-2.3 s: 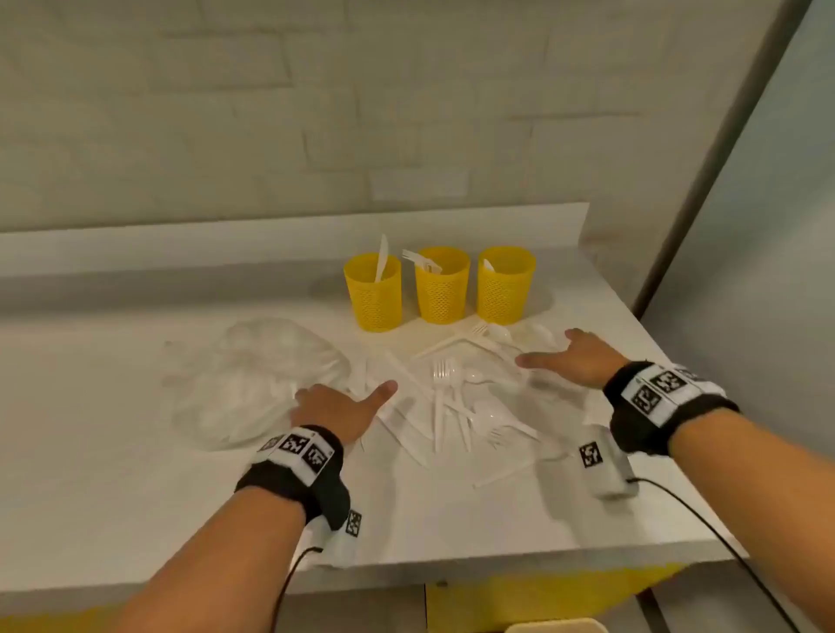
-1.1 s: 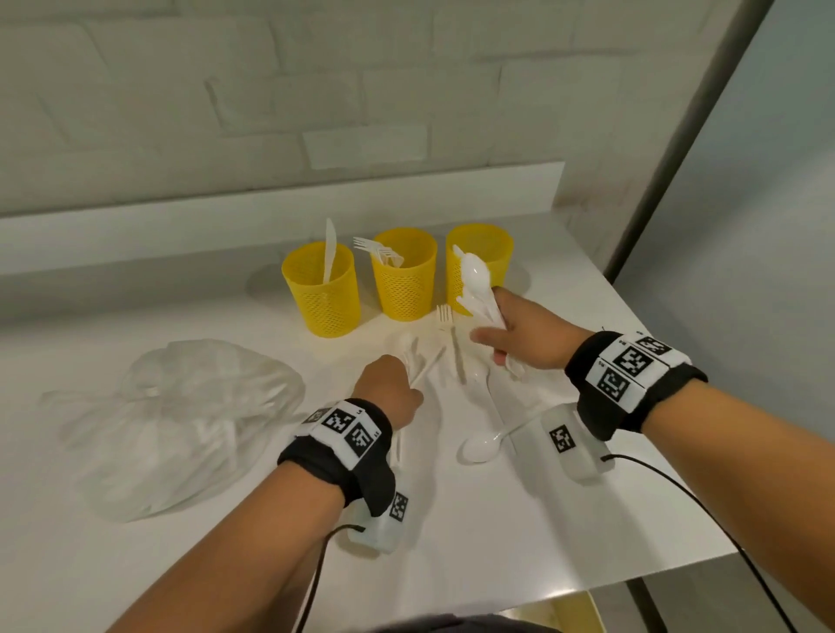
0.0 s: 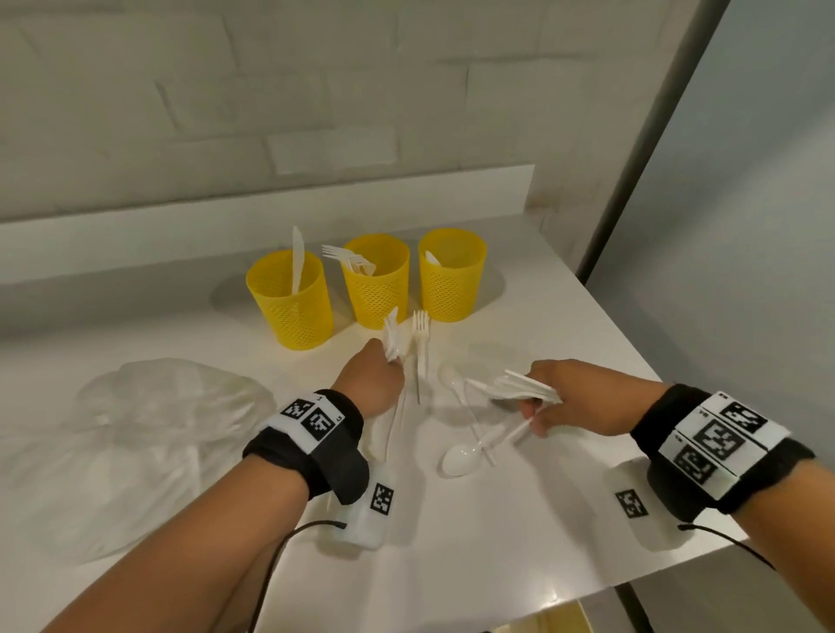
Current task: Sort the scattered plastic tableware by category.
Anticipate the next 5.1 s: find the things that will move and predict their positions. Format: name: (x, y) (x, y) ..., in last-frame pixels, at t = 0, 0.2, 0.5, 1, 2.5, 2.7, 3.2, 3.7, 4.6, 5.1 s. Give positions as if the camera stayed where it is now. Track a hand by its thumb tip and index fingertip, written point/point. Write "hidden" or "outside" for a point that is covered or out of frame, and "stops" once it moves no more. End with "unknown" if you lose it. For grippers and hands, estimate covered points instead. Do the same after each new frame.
bunch of mixed white plastic forks and knives: (393, 359) (400, 353) (410, 357) (399, 374) (337, 370) (335, 369) (328, 363) (315, 361) (319, 313) (331, 299)
bunch of white plastic spoons: (522, 389) (501, 376) (491, 420) (481, 396) (479, 348) (492, 336) (467, 331) (429, 324) (382, 279) (451, 189)
left hand: (399, 356)/(393, 363) (431, 359)/(387, 362) (428, 372)/(396, 374) (401, 385)/(381, 391) (349, 378)/(360, 373) (345, 377)/(357, 368) (341, 362)/(352, 343) (327, 343)/(340, 336) (334, 306)/(346, 290) (343, 294)/(354, 286)
right hand: (534, 427)/(531, 420) (501, 404)/(499, 399) (492, 439)/(499, 446) (475, 445)/(495, 401) (487, 366)/(507, 361) (501, 351)/(518, 340) (457, 356)/(482, 354) (414, 344)/(435, 354) (352, 299)/(362, 314) (428, 193)/(435, 204)

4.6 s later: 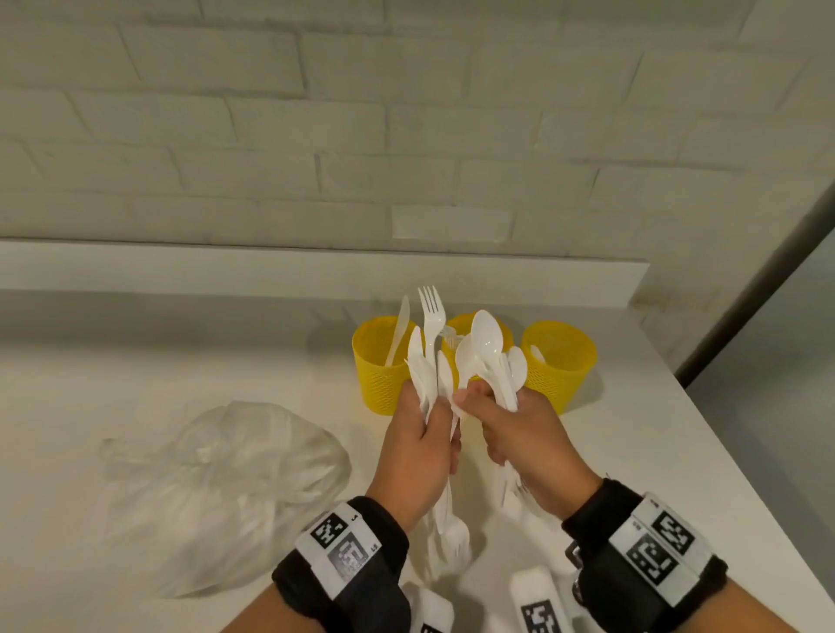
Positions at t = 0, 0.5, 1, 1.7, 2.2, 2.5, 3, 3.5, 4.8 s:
bunch of mixed white plastic forks and knives: (432, 407) (444, 395) (444, 383) (387, 366) (432, 409) (432, 405) (452, 416) (437, 430) (406, 401)
bunch of white plastic spoons: (498, 381) (587, 303) (591, 312) (476, 396) (485, 358) (505, 341) (516, 334) (536, 294) (446, 326)
left hand: (441, 394)/(455, 380) (451, 383)/(462, 376) (447, 357)/(458, 352) (390, 356)/(408, 356) (438, 416)/(459, 401) (438, 396)/(459, 387) (455, 421)/(475, 422) (447, 413)/(474, 400) (417, 360)/(434, 361)
right hand: (461, 392)/(471, 412) (557, 298)/(565, 313) (561, 330)/(575, 341) (458, 445)/(473, 445) (469, 391)/(499, 395) (457, 364)/(500, 382) (461, 343)/(486, 367) (494, 288)/(498, 304) (416, 362)/(430, 375)

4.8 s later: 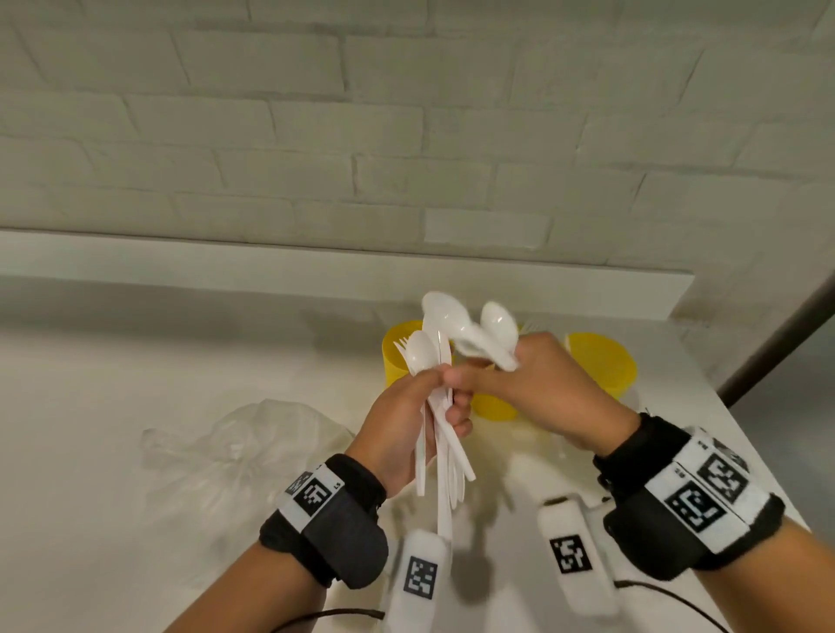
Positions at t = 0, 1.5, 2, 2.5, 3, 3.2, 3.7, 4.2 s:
bunch of mixed white plastic forks and knives: (436, 411) (449, 412) (442, 418) (412, 406) (372, 383) (367, 369) (381, 331) (339, 352)
bunch of white plastic spoons: (480, 337) (494, 343) (486, 326) (484, 248) (427, 280) (426, 306) (442, 331) (485, 267)
white plastic knife: hidden (458, 356) (452, 364) (430, 304) (414, 330) (389, 341) stops
white plastic knife: (444, 489) (444, 493) (432, 495) (409, 482) (382, 460) (381, 443) (416, 411) (452, 297)
left hand: (448, 370)/(466, 372) (456, 381)/(493, 379) (454, 391)/(475, 431) (413, 376)/(444, 367) (368, 354)/(403, 346) (362, 337)/(397, 331) (379, 304)/(403, 283) (344, 328)/(365, 304)
right hand: (448, 373)/(462, 386) (455, 368)/(449, 380) (441, 362)/(454, 359) (438, 263)/(459, 271) (412, 312)/(430, 324) (423, 348)/(441, 345) (397, 381)/(401, 371) (447, 296)/(449, 289)

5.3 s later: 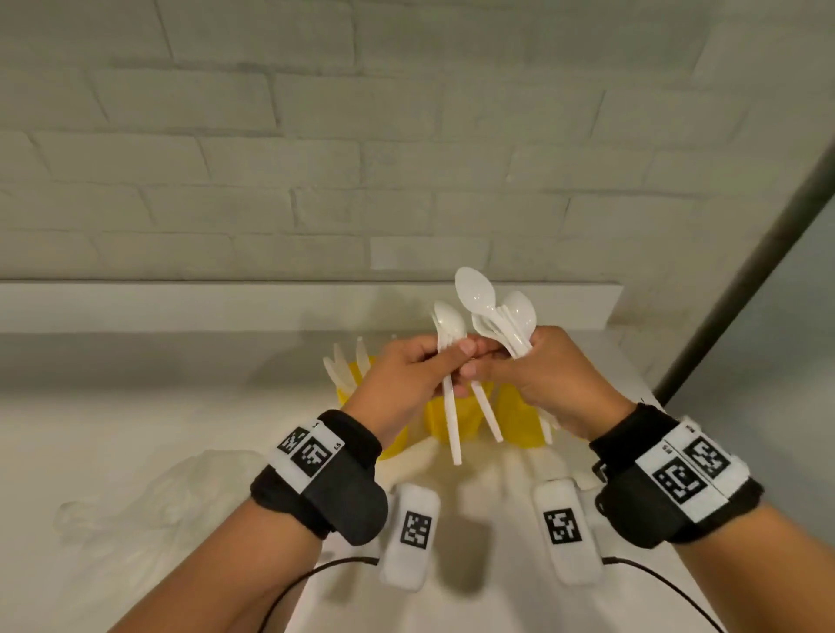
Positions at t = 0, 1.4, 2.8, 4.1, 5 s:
bunch of white plastic spoons: (505, 326) (545, 345) (442, 404) (439, 399) (405, 396)
left hand: (467, 342)/(481, 349) (485, 333)/(480, 314) (445, 380)/(465, 410) (463, 412)/(457, 403) (437, 394)/(433, 403)
right hand: (466, 373)/(464, 353) (504, 353)/(538, 374) (430, 409)/(423, 433) (462, 419)/(465, 405) (468, 485)/(452, 441)

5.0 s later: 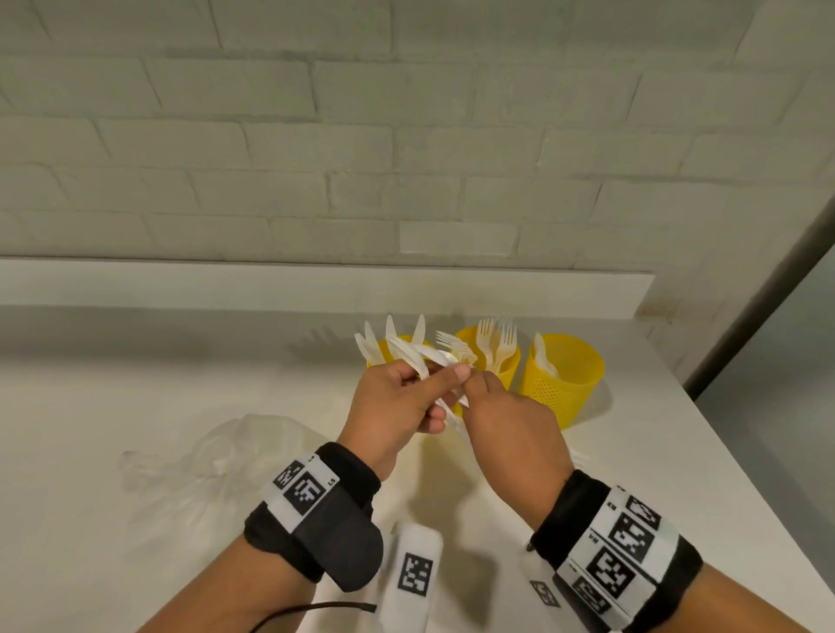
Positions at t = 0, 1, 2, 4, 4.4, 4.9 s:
bunch of white plastic spoons: (431, 368) (495, 347) (568, 359) stops
small bunch of white plastic forks: hidden (536, 374) (660, 361) hidden hidden hidden
left hand: (462, 367)/(458, 376) (509, 343)/(507, 350) (600, 367)/(569, 287) unknown
right hand: (488, 457)/(474, 415) (534, 405)/(544, 411) (657, 344)/(633, 372) unknown

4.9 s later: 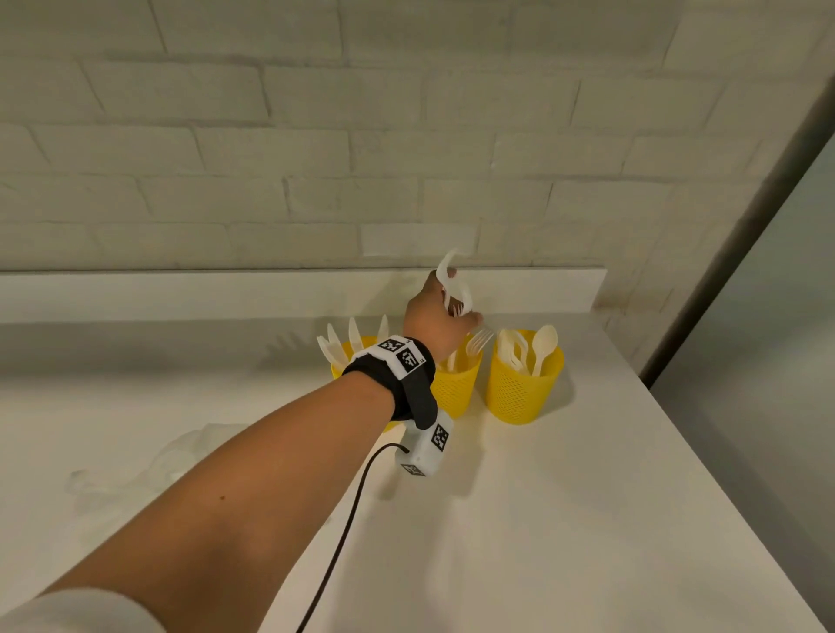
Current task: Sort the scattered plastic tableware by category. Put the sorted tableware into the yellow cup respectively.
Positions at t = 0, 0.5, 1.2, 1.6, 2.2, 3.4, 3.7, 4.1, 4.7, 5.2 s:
clear plastic bag of cutlery: (163, 470) (163, 470) (163, 470) hidden hidden (517, 539) (490, 526) (423, 544) stops
single white plastic fork: hidden hidden hidden hidden (209, 474) (209, 474) (209, 474) (204, 457) (375, 403) (455, 354)

